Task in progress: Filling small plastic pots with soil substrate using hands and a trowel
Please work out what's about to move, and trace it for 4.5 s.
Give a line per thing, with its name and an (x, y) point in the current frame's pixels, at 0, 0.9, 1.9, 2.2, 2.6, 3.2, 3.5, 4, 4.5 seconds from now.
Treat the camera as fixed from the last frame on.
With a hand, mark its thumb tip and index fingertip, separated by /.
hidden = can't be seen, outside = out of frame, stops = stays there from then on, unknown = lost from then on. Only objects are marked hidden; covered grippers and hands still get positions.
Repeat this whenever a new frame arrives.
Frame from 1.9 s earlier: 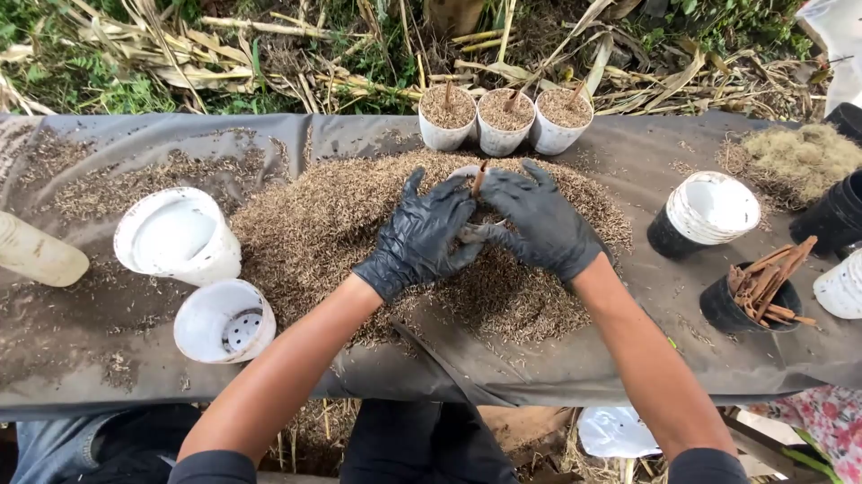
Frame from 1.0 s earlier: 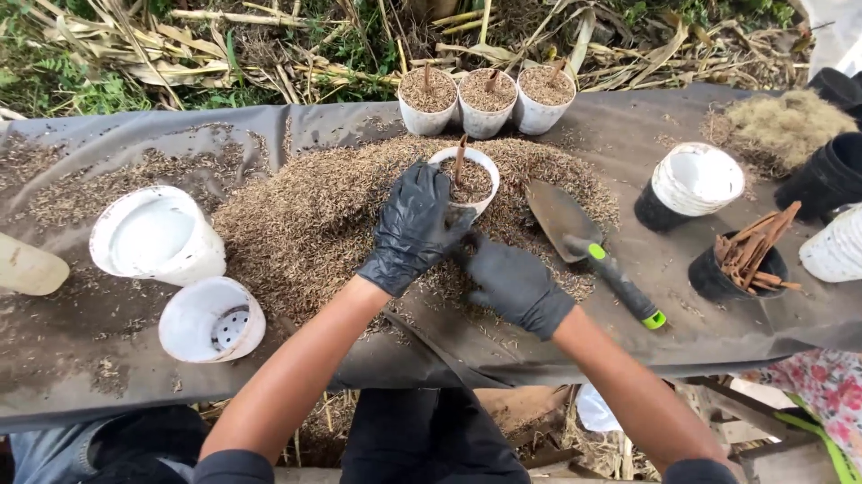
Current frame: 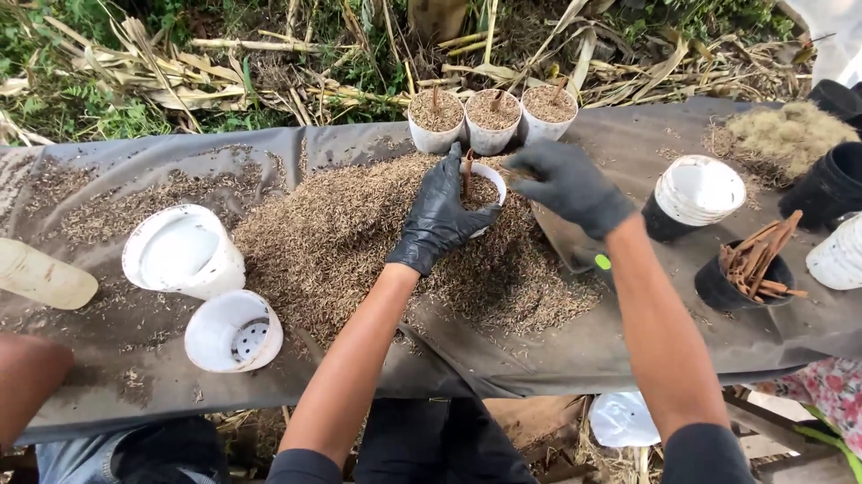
left hand: (508, 213)/(464, 142) (497, 209)/(468, 155) (478, 222)/(456, 195) (486, 235)/(476, 206) (472, 228)/(458, 188) (472, 220)/(469, 170) (467, 213)/(463, 175) (473, 235)/(463, 200) (471, 217)/(459, 187)
right hand: (511, 192)/(504, 172) (477, 213)/(474, 192) (476, 206)/(473, 193) (477, 200)/(474, 188) (490, 202)/(474, 177) (471, 223)/(464, 185) (463, 241)/(472, 190) (477, 236)/(475, 195) (462, 226)/(469, 177)

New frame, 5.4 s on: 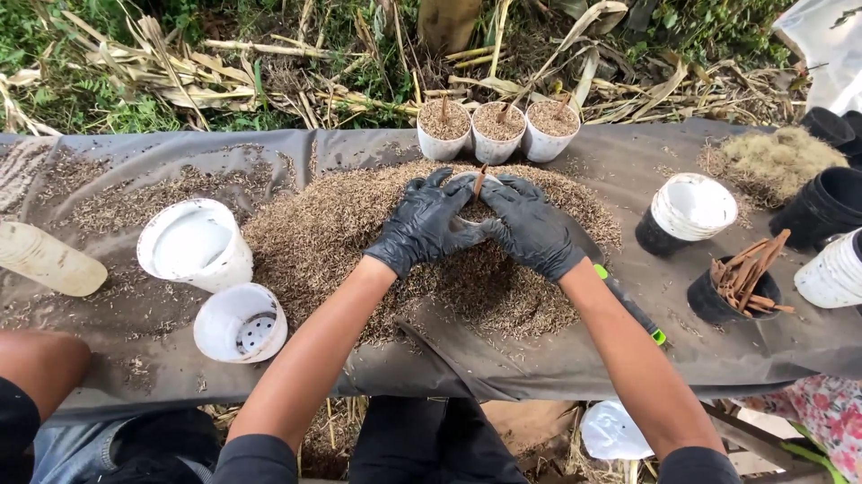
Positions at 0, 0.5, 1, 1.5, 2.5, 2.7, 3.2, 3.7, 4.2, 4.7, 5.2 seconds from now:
left hand: (486, 245)/(480, 190) (484, 228)/(477, 181) (489, 220)/(490, 189) (488, 246)/(480, 222) (482, 212)/(463, 164) (472, 224)/(462, 188) (484, 232)/(477, 183) (497, 242)/(493, 171) (496, 238)/(485, 198) (486, 219)/(479, 184) (481, 232)/(480, 213)
right hand: (475, 225)/(476, 191) (482, 230)/(485, 202) (474, 232)/(476, 211) (475, 221)/(476, 188) (481, 231)/(483, 211) (487, 234)/(489, 213) (486, 224)/(486, 199) (486, 214)/(482, 189) (480, 222)/(482, 195) (478, 239)/(481, 208) (480, 240)/(483, 212)

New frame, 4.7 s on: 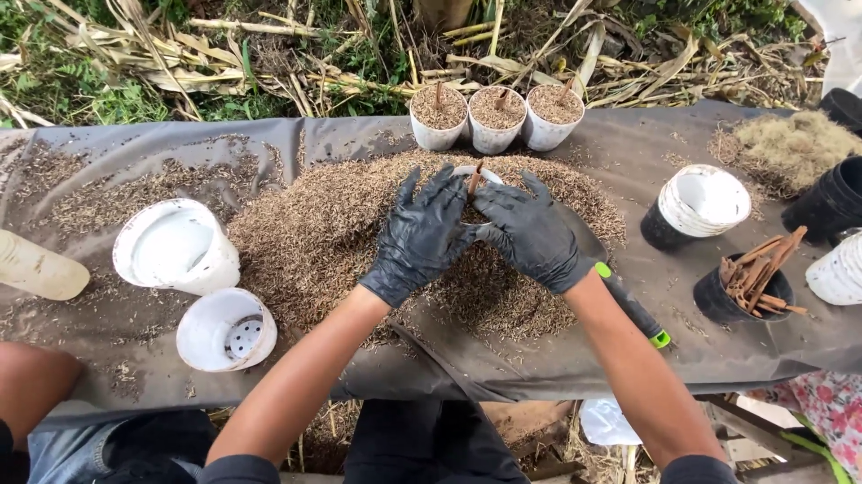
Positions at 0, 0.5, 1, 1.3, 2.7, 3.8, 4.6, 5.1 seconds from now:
left hand: (483, 218)/(475, 182) (477, 230)/(477, 211) (491, 233)/(471, 184) (486, 236)/(473, 179) (490, 225)/(468, 161) (478, 243)/(468, 216) (468, 239)/(465, 225) (470, 247)/(466, 217)
right hand: (474, 238)/(477, 205) (476, 239)/(480, 209) (475, 230)/(482, 190) (475, 226)/(483, 188) (482, 234)/(493, 180) (482, 240)/(488, 219) (471, 242)/(488, 232) (472, 239)/(479, 214)

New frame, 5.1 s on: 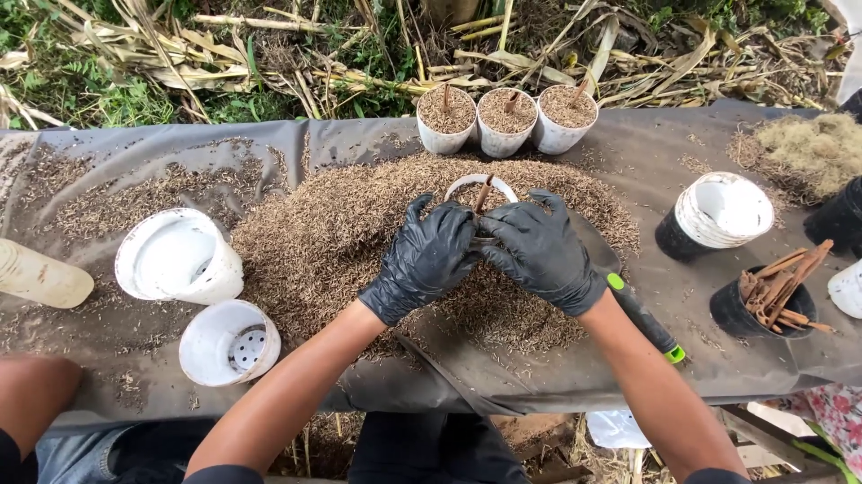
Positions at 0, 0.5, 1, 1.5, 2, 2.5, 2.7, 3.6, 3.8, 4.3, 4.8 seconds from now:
white plastic pot with substrate and a brown stick: (480, 208) (481, 209) (479, 208) (480, 211) (484, 211) (481, 204) (479, 205) (482, 180) (477, 178) (467, 180) (474, 191)
metal trowel with black and green handle: (612, 278) (612, 278) (612, 278) (612, 278) (612, 278) (609, 277) (630, 281) (566, 281) (541, 302) (535, 308) (568, 266)
left hand: (477, 258)/(473, 227) (477, 226)/(466, 181) (474, 235)/(477, 204) (496, 223)/(475, 178) (513, 257)/(474, 163) (502, 236)/(465, 159) (494, 239)/(465, 156) (513, 201)/(452, 132) (517, 187)/(424, 132) (499, 180)/(423, 153) (494, 204)/(429, 126)
right hand: (479, 251)/(486, 225) (480, 244)/(488, 210) (473, 240)/(476, 196) (484, 228)/(492, 195) (564, 195)/(558, 164) (618, 311)/(634, 307) (638, 324)/(644, 307) (571, 331)/(583, 294) (556, 353)/(555, 324) (546, 363)/(555, 323) (579, 317)/(588, 278)

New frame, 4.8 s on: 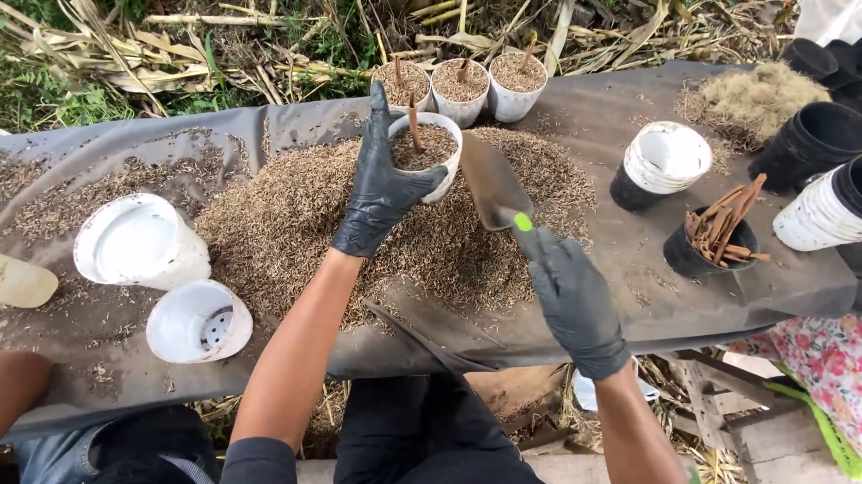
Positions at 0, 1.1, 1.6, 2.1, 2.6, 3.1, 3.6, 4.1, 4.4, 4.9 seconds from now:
white plastic pot with substrate and a brown stick: (424, 152) (419, 150) (430, 166) (425, 147) (419, 121) (429, 137) (437, 166) (433, 170) (440, 170) (444, 171)
metal trowel with black and green handle: (520, 218) (504, 234) (506, 235) (505, 209) (490, 234) (512, 207) (570, 220) (584, 227) stops
left hand: (446, 165)/(372, 89) (458, 165)/(380, 103) (445, 213)/(426, 102) (456, 169)/(398, 99) (456, 134)/(365, 72) (456, 148)/(388, 69) (466, 190)/(432, 95) (456, 202)/(422, 131) (463, 209)/(417, 117) (461, 210)/(418, 124)
right hand: (534, 265)/(540, 228) (514, 283)/(524, 251) (520, 277)/(526, 245) (512, 259)/(523, 223) (495, 288)/(511, 249) (524, 259)/(529, 220) (577, 273)/(583, 243) (587, 276)/(597, 244) (574, 256)/(584, 223) (535, 238)/(548, 206)

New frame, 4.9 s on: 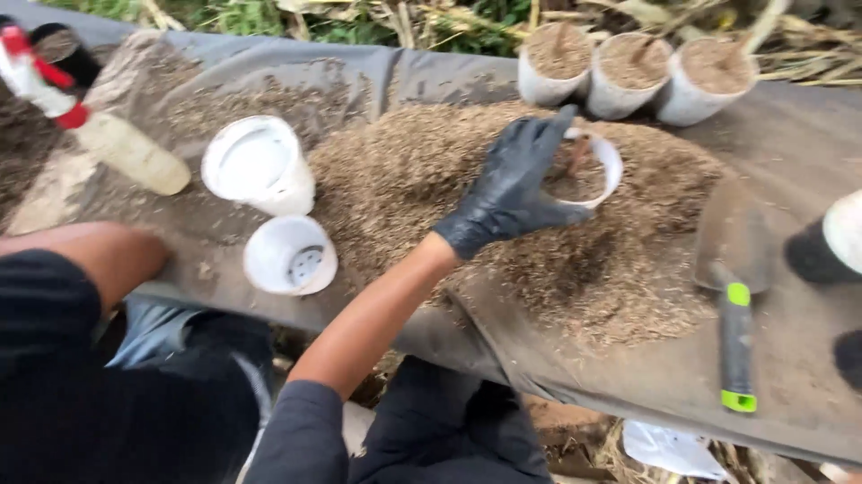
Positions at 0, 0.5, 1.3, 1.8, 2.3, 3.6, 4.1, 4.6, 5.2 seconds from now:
left hand: (588, 222)/(571, 107) (586, 210)/(562, 99) (576, 214)/(569, 117) (606, 227)/(577, 139) (610, 216)/(569, 107) (606, 207)/(565, 117) (610, 206)/(559, 107) (617, 202)/(557, 114) (611, 206)/(552, 105)
right hand: (670, 282)/(707, 252) (734, 278)/(830, 274) (650, 285)/(660, 303) (627, 285)/(642, 267) (599, 261)/(611, 241) (573, 149)/(567, 117) (586, 146)/(583, 122) (588, 144)/(587, 133) (637, 164)/(638, 154)

